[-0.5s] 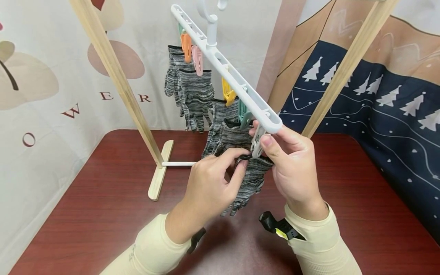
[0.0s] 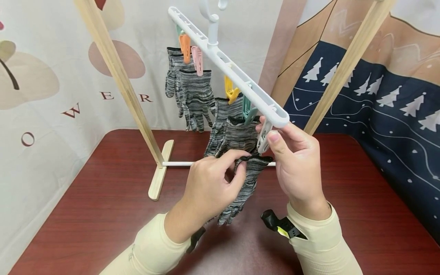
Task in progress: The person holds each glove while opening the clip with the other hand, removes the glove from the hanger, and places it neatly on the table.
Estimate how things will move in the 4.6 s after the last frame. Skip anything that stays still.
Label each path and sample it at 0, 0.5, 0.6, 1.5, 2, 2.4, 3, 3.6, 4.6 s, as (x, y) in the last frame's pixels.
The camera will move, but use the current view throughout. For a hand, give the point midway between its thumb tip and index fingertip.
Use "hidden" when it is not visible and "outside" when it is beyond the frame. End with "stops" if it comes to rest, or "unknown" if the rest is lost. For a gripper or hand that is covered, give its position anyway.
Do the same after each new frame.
gray knit glove: (245, 188) (243, 193) (242, 194) (248, 178) (245, 185) (242, 183) (242, 179) (249, 175) (199, 201)
white clip hanger: (221, 60) (222, 60) (222, 60) (226, 61) (235, 60) stops
left hand: (240, 159) (244, 160) (244, 161) (241, 156) (241, 157) (239, 155) (239, 156) (228, 149) (183, 163)
right hand: (259, 121) (261, 121) (261, 121) (272, 128) (304, 127) (299, 139) (287, 156) (292, 160) (293, 160)

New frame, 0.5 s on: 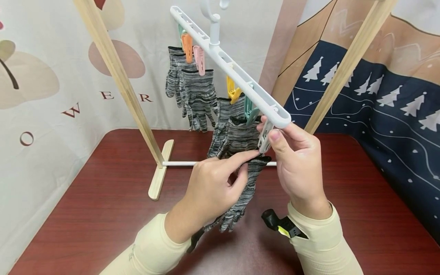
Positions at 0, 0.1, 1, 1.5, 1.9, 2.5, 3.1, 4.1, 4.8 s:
gray knit glove: (243, 192) (243, 193) (249, 177) (246, 184) (243, 182) (243, 178) (250, 173) (200, 201) (185, 204)
white clip hanger: (223, 60) (223, 59) (227, 61) (236, 59) stops
left hand: (244, 159) (244, 160) (242, 155) (241, 157) (239, 155) (240, 155) (228, 148) (183, 163) (183, 173)
right hand: (262, 121) (261, 120) (272, 127) (305, 126) (299, 138) (287, 156) (293, 160) (293, 159) (301, 163)

